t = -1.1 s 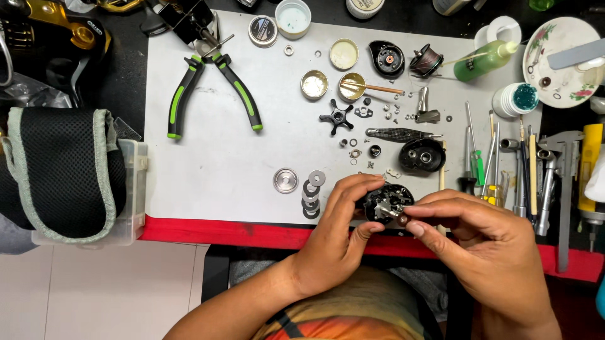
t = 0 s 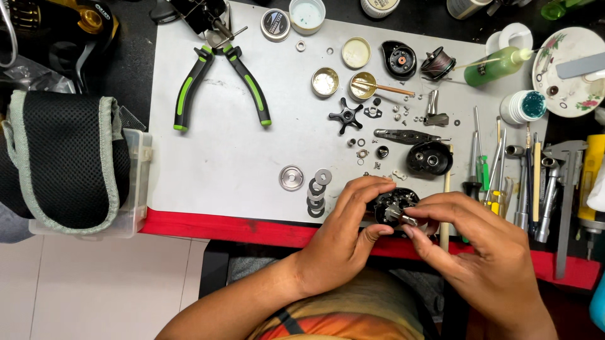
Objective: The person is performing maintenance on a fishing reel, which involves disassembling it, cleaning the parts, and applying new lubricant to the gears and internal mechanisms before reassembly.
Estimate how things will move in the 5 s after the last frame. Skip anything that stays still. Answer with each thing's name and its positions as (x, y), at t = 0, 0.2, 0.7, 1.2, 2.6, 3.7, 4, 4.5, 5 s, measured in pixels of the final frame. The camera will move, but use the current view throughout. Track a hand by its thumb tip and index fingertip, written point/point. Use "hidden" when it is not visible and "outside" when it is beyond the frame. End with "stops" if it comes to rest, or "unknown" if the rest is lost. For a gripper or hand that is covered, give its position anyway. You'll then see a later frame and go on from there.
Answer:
black fishing reel body: (395, 208) (395, 208) (397, 207) (396, 204) (396, 210) (394, 204) (390, 200) (387, 189) (394, 195)
small dark ratchet gear: (417, 224) (419, 226) (413, 221) (456, 230) hidden (389, 209) (385, 205) (379, 195) (386, 203)
thin wooden-handled grease brush: (384, 88) (384, 88) (384, 88) (384, 88) (384, 88) (384, 88) (380, 85) (438, 192) (422, 212)
left hand: (390, 222)/(393, 187) (389, 223)/(394, 187) (391, 223)/(394, 187) (389, 222)/(393, 184) (392, 226)/(397, 191) (386, 221)/(388, 177) (383, 218)/(385, 175) (379, 208)/(376, 180) (384, 215)/(381, 189)
right hand: (411, 229)/(407, 213) (403, 233)/(411, 218) (404, 231)/(413, 216) (462, 243)/(459, 220) (403, 235)/(406, 217) (421, 108)/(424, 94) (390, 95)/(394, 82) (465, 195)/(459, 179) (436, 215)/(434, 210)

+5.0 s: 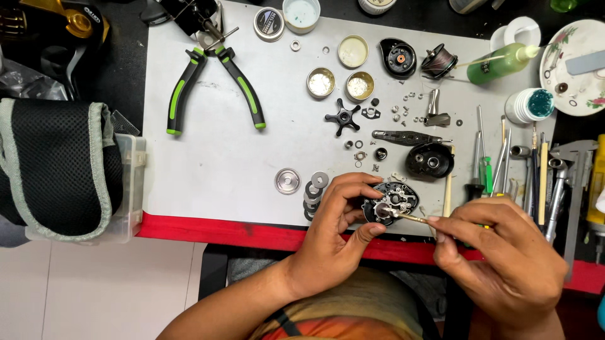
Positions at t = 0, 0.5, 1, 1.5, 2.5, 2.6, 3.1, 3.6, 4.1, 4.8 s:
black fishing reel body: (391, 202) (390, 202) (393, 203) (396, 210) (398, 218) (392, 214) (408, 227) (429, 266) (430, 277) (427, 268)
small dark ratchet gear: (383, 211) (384, 211) (387, 213) (389, 220) (390, 226) (383, 220) (401, 236) (418, 269) (422, 281) (422, 272)
thin wooden-handled grease brush: (421, 220) (414, 228) (404, 229) (420, 229) (467, 228) (478, 225) hidden hidden hidden hidden
left hand: (381, 223)/(378, 196) (384, 225)/(375, 196) (388, 228)/(379, 199) (385, 226)/(384, 203) (389, 236)/(391, 202) (386, 238)/(385, 195) (402, 249)/(401, 204) (415, 281)/(431, 237) (416, 292)/(438, 254) (420, 283)/(434, 248)
right hand: (435, 223)/(434, 218) (433, 243)/(433, 230) (414, 267)/(418, 242) (449, 241)/(445, 234) (497, 230)/(496, 232) (480, 235)/(500, 235) (424, 236)/(434, 240) (417, 271)/(448, 243) (414, 288)/(446, 260) (414, 281)/(448, 248)

